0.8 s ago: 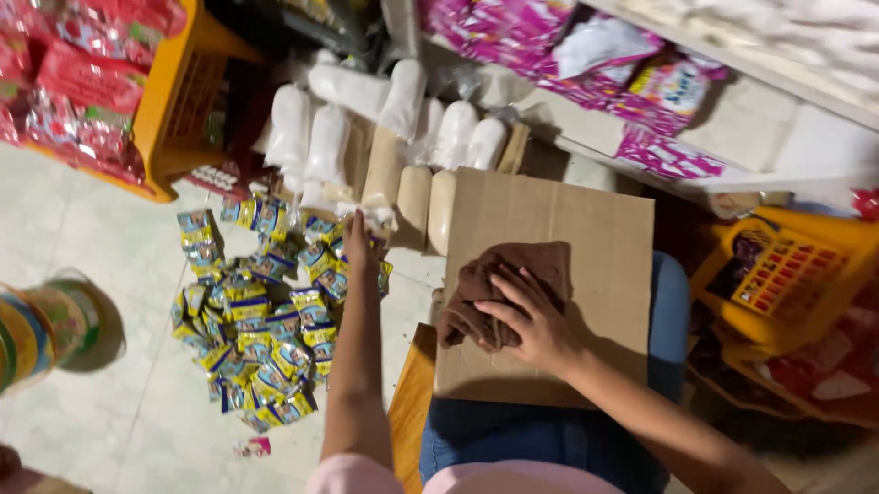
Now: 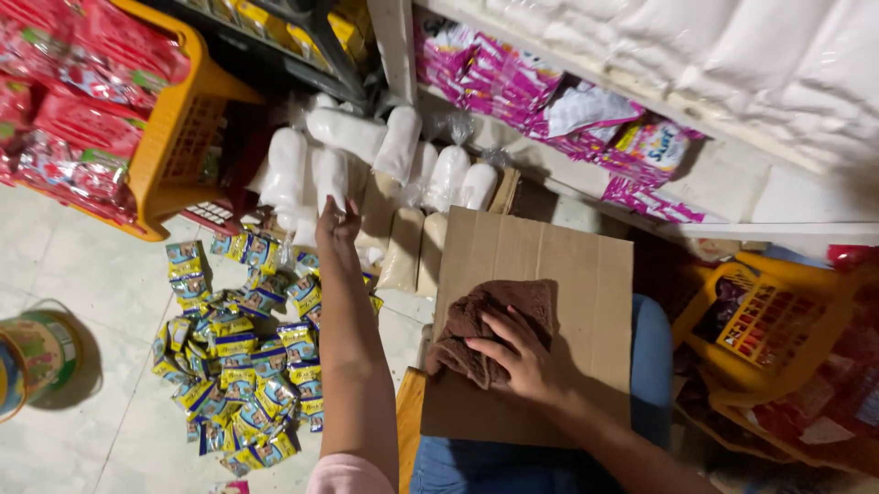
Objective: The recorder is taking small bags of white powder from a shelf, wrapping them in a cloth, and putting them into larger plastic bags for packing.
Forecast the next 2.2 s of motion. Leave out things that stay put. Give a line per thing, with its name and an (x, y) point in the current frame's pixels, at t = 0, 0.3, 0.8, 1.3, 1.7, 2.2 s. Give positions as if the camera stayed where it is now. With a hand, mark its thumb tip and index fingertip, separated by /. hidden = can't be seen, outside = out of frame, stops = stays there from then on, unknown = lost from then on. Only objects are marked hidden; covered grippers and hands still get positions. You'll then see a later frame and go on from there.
small bag of white powder: (331, 182) (350, 225) (375, 242) (497, 337) (518, 349) (526, 350)
brown cloth: (492, 329) (492, 329) (501, 351) (556, 382) (579, 376) (585, 372)
left hand: (326, 191)/(332, 194) (353, 228)/(329, 222) (362, 260)/(337, 226) (471, 345)/(460, 312) (494, 356)/(482, 328) (504, 359)/(484, 328)
right hand: (478, 371)/(471, 339) (481, 377)/(470, 340) (496, 376)/(487, 357) (570, 398)/(574, 381) (610, 384)/(618, 364) (611, 385)/(624, 365)

